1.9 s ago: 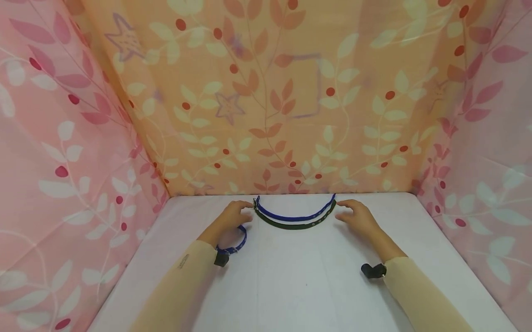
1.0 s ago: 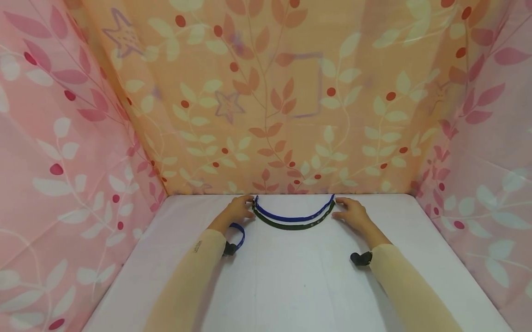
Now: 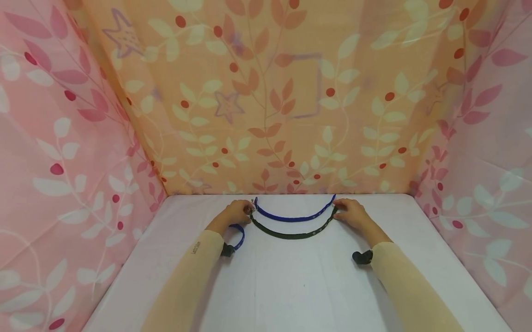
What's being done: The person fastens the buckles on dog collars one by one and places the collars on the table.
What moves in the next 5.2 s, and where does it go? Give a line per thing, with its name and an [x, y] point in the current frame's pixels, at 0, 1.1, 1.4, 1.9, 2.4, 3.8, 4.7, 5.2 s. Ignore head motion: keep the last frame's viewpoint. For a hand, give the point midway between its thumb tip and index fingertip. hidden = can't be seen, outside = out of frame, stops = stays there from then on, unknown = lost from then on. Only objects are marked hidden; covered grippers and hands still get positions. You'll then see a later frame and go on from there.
dark green dog collar: [293, 236] [298, 252] [298, 242] [300, 245] [304, 269] [301, 277] [292, 273] [288, 267]
left hand: [250, 216] [249, 219] [249, 220] [248, 213] [268, 227] [287, 246] [287, 250] [270, 235]
right hand: [333, 210] [345, 214] [347, 209] [343, 203] [314, 224] [293, 246] [289, 247] [298, 247]

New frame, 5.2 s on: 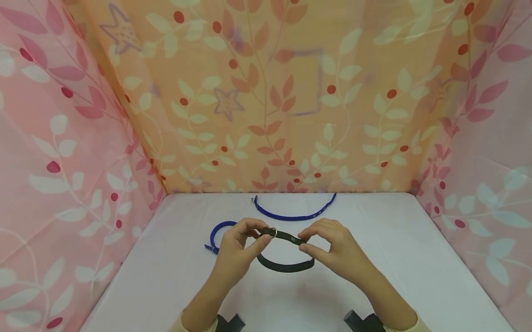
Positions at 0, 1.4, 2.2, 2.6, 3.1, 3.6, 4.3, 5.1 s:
dark green dog collar: [288, 267] [288, 267] [288, 270] [292, 274] [284, 272] [283, 273] [277, 273] [277, 274]
left hand: [269, 235] [276, 239] [276, 239] [288, 247] [286, 244] [282, 240] [278, 238] [283, 243]
right hand: [297, 247] [291, 245] [289, 247] [291, 246] [295, 239] [298, 235] [299, 241] [293, 244]

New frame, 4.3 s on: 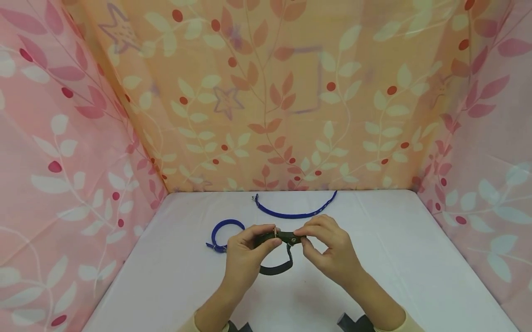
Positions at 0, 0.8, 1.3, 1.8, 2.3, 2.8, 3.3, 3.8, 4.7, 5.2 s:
dark green dog collar: [277, 270] [277, 272] [281, 271] [290, 271] [290, 270] stops
left hand: [278, 236] [283, 241] [283, 242] [284, 241] [280, 239] [277, 237] [274, 234] [270, 231] [261, 225] [283, 241]

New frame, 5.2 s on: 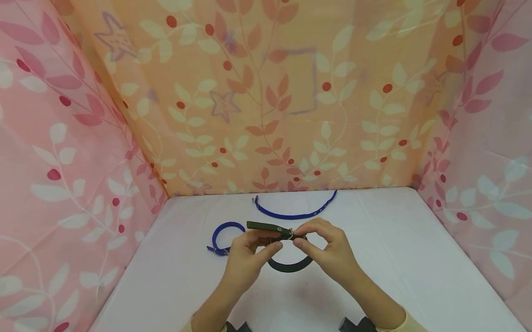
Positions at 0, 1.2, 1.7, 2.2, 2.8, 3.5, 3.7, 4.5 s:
dark green dog collar: [289, 268] [288, 271] [291, 273] [290, 272] [288, 273] [285, 281] stops
right hand: [293, 240] [291, 240] [293, 239] [292, 242] [296, 238] [298, 239] [300, 238] [304, 250]

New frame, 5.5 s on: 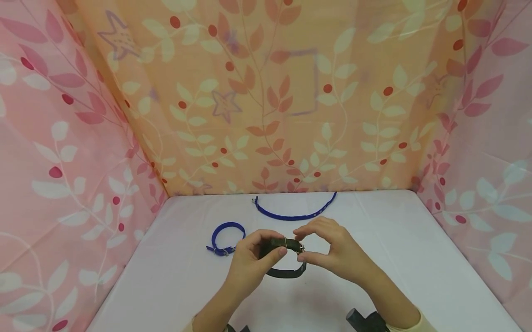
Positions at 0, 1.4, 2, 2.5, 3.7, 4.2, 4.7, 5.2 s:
dark green dog collar: [286, 274] [289, 237] [294, 232] [293, 214] [291, 216] [291, 220] stops
left hand: [284, 246] [275, 233] [280, 239] [271, 230] [276, 231] [277, 237] [277, 242] [275, 242]
right hand: [295, 249] [306, 244] [311, 247] [311, 233] [304, 230] [303, 236] stops

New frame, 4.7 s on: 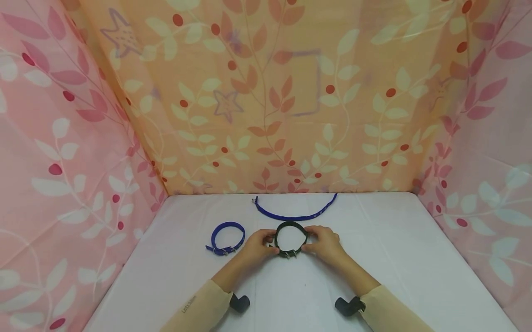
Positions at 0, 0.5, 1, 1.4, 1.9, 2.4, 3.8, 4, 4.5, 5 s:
blue dog collar: [296, 219] [296, 219] [296, 219] [296, 219] [296, 219] [295, 219] [297, 211] [298, 203] [297, 208] [294, 221]
left hand: [277, 242] [275, 243] [274, 244] [269, 231] [260, 212] [256, 206] [248, 203] [246, 199] [241, 199] [235, 202]
right hand: [303, 239] [304, 238] [308, 238] [317, 227] [330, 207] [334, 203] [347, 201] [350, 199] [355, 196] [356, 193]

